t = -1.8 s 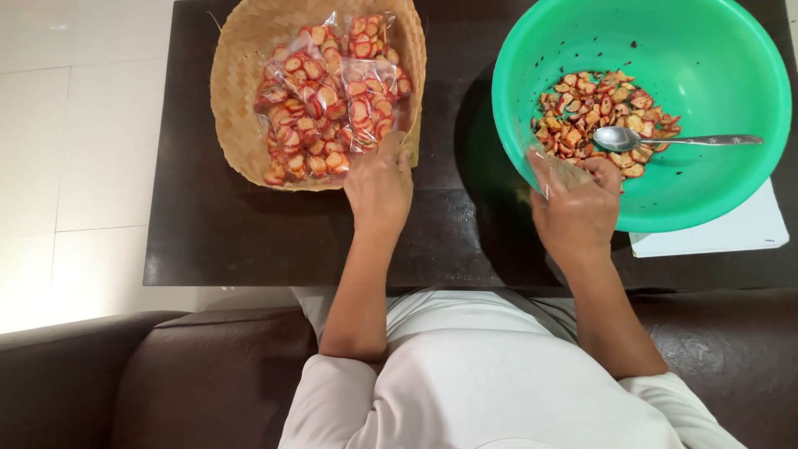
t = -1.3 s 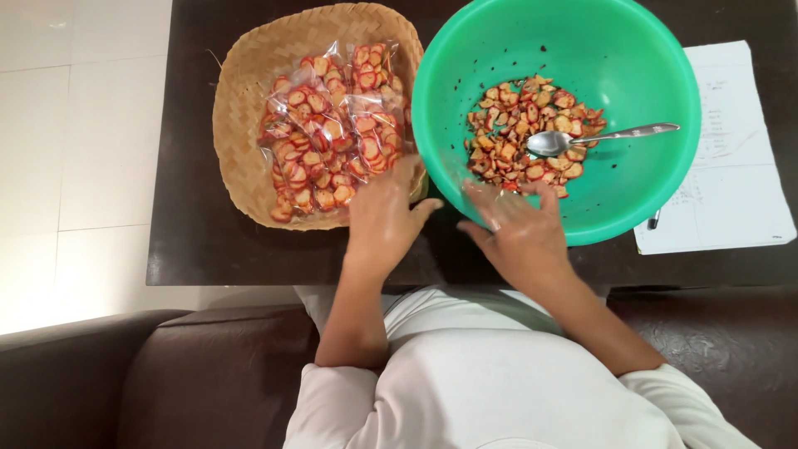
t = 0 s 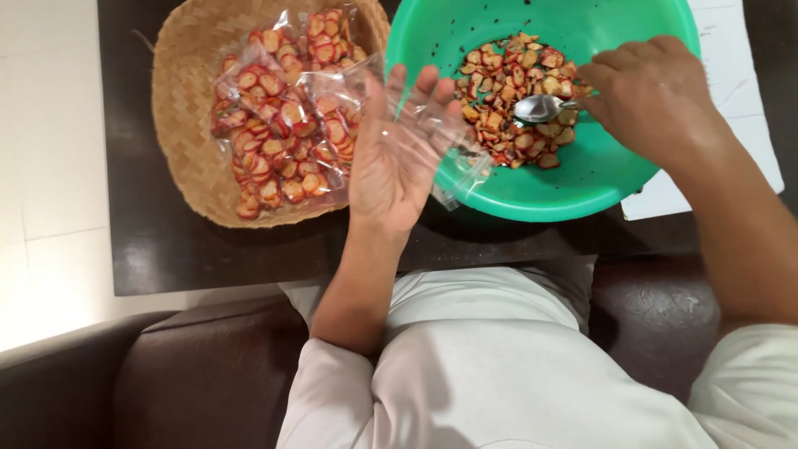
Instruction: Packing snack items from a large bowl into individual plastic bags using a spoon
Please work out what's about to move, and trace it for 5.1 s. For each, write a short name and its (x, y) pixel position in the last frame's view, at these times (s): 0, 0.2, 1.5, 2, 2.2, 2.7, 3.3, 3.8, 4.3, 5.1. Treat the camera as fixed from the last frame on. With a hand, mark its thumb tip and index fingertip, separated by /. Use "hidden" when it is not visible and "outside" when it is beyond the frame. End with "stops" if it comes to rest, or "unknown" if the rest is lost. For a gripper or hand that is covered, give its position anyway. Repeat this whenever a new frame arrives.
metal spoon: (569, 105) (570, 106) (589, 137) (575, 117) (545, 112) (569, 52) (559, 41) (560, 24) (641, 15) (598, 97)
clear plastic bag: (405, 131) (406, 129) (422, 130) (400, 119) (393, 120) (469, 61) (466, 80) (480, 75) (453, 67) (477, 79)
red-rimmed snack slice: hidden hidden (548, 167) (508, 149) (477, 140) (504, 64) (483, 101) (473, 116) (433, 107) (454, 116)
left hand: (369, 85)/(401, 73) (373, 92)/(403, 77) (391, 95)/(415, 78) (372, 99)/(387, 75) (374, 100)/(402, 70) (353, 117)/(418, 60) (437, 135)/(443, 79) (457, 136)/(455, 85) (423, 126)/(414, 83) (439, 133)/(434, 91)
right hand: (582, 93)/(582, 76) (606, 98)/(590, 96) (620, 122)/(596, 134) (609, 99)/(584, 102) (576, 98)/(560, 92) (602, 41)/(588, 43) (611, 20)/(641, 60) (606, 18)/(602, 29) (681, 31)/(662, 24) (629, 81)/(615, 83)

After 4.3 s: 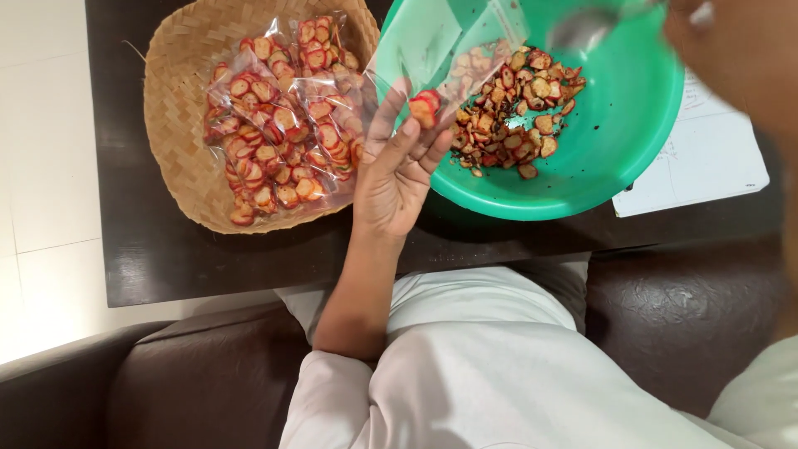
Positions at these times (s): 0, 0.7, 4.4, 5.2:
metal spoon: (623, 15) (585, 96) (637, 24) (596, 74)
clear plastic bag: (443, 69) (466, 80) (464, 63) (488, 42)
red-rimmed snack slice: (424, 109) (445, 117) hidden hidden
left hand: (415, 127)/(404, 86) (431, 134)/(425, 93) (424, 118)/(421, 81) (444, 106)/(443, 70)
right hand: (662, 30)/(644, 24) (615, 80)/(601, 82) (694, 4)/(671, 6) (633, 63)/(616, 66)

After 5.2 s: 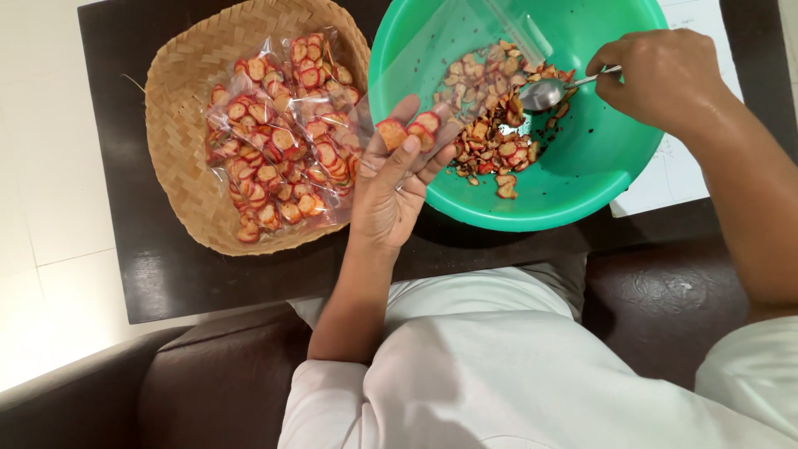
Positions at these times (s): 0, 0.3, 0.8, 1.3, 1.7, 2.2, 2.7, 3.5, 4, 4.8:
metal spoon: (576, 84) (561, 96) (576, 95) (636, 10) (570, 13) (655, 4) (575, 49) (538, 146) (534, 145) (529, 73)
clear plastic bag: (455, 77) (450, 71) (443, 66) (456, 63) (461, 61) (432, 62) (438, 62) (459, 68) (494, 110) (475, 112)
yellow snack slice: hidden (514, 119) (521, 120) (549, 46) (486, 62) (413, 104) (407, 98) (438, 91) (447, 145) (443, 156)
left hand: (415, 142)/(414, 102) (411, 131)/(410, 95) (411, 121)/(409, 86) (422, 120)/(426, 89) (426, 122)/(434, 92) (408, 130)/(413, 96) (413, 123)/(415, 97) (446, 108)/(444, 88) (451, 161)/(449, 147) (451, 168)/(444, 158)
right hand: (611, 73)/(596, 75) (591, 88)/(576, 86) (615, 80)/(598, 78) outside outside (737, 28)/(704, 3) (622, 59)/(597, 47) (580, 149)/(557, 142) (560, 125)/(553, 127) (576, 31)/(564, 45)

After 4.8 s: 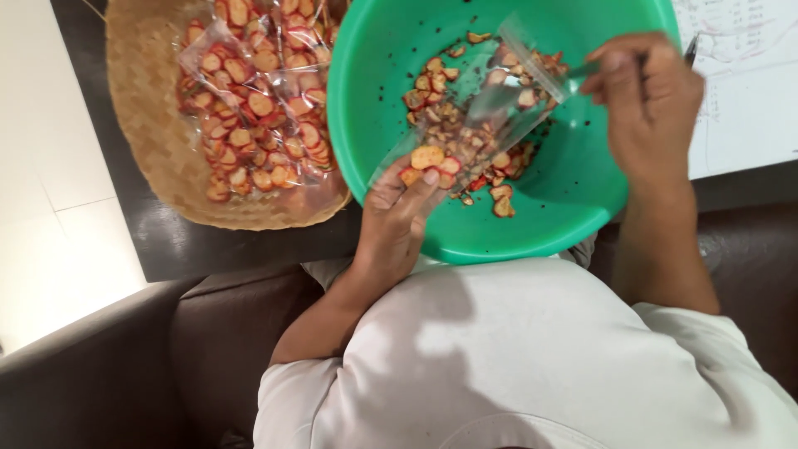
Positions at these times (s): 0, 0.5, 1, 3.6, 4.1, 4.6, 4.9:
metal spoon: (549, 82) (583, 41) (574, 52) (612, 47) (563, 67) (661, 11) (533, 129)
clear plastic bag: (474, 115) (489, 93) (492, 82) (514, 95) (508, 73) (430, 64) (438, 66)
yellow snack slice: (426, 157) (427, 139) (437, 124) (443, 146) (440, 132) (378, 120) (388, 123)
red-rimmed snack slice: hidden hidden hidden (531, 94) (467, 150) hidden hidden
left hand: (431, 175)/(428, 158) (433, 162)/(429, 138) (443, 146)/(441, 132) (469, 163)/(464, 125) (440, 148)/(450, 117) (388, 131)/(389, 90) (398, 135)/(400, 93)
right hand: (617, 48)/(601, 56) (680, 3)/(647, 27) (638, 2)/(610, 29) outside/(759, 1) outside outside/(792, 19) (575, 107)/(562, 107)

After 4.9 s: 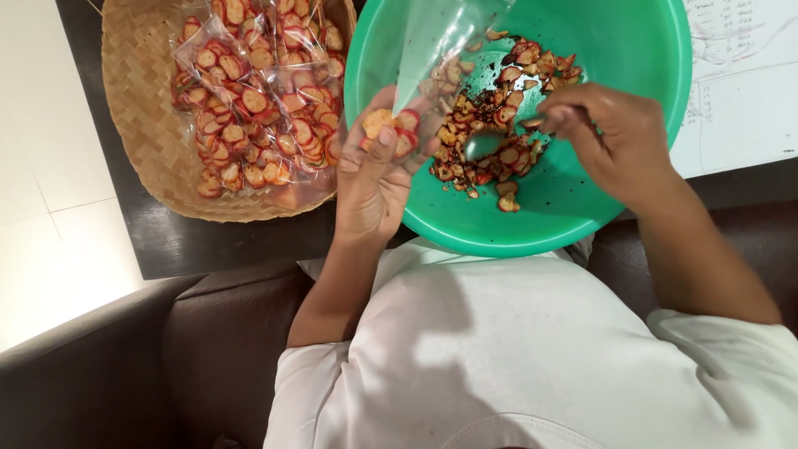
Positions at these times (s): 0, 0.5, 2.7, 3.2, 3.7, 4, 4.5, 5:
metal spoon: (517, 131) (541, 94) hidden (575, 41) (643, 32) (578, 89) (578, 94) (545, 110)
clear plastic bag: (426, 69) (436, 73) (483, 93) (484, 84) (453, 70) (440, 68) (452, 70) (471, 72)
yellow snack slice: (378, 122) (385, 126) (423, 142) hidden hidden hidden hidden hidden
yellow snack slice: hidden hidden hidden (445, 118) (409, 111) (398, 110) hidden hidden
left hand: (387, 133)/(390, 95) (397, 136)/(402, 98) (438, 150)/(439, 111) (428, 148)/(443, 120) (397, 142)/(425, 129) (400, 145)/(401, 98) (420, 147)/(414, 94) (425, 150)/(424, 105)
right hand: (556, 110)/(545, 111) (604, 54)/(594, 65) unknown

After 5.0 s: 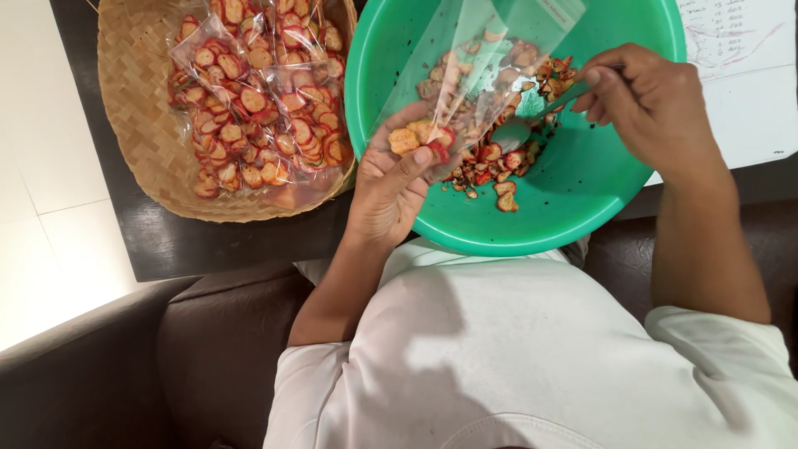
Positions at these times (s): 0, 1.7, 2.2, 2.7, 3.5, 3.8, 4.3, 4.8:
metal spoon: (542, 115) hidden (564, 32) (616, 40) (541, 56) (609, 26) (616, 44) (583, 85)
clear plastic bag: (471, 77) (491, 85) (495, 69) (423, 56) (435, 56) stops
red-rimmed snack slice: hidden hidden (464, 112) (403, 89) (414, 94) stops
left hand: (426, 154)/(424, 110) (451, 152)/(444, 107) (443, 152)/(445, 97) (400, 133)/(387, 82) (403, 133)/(396, 86) stops

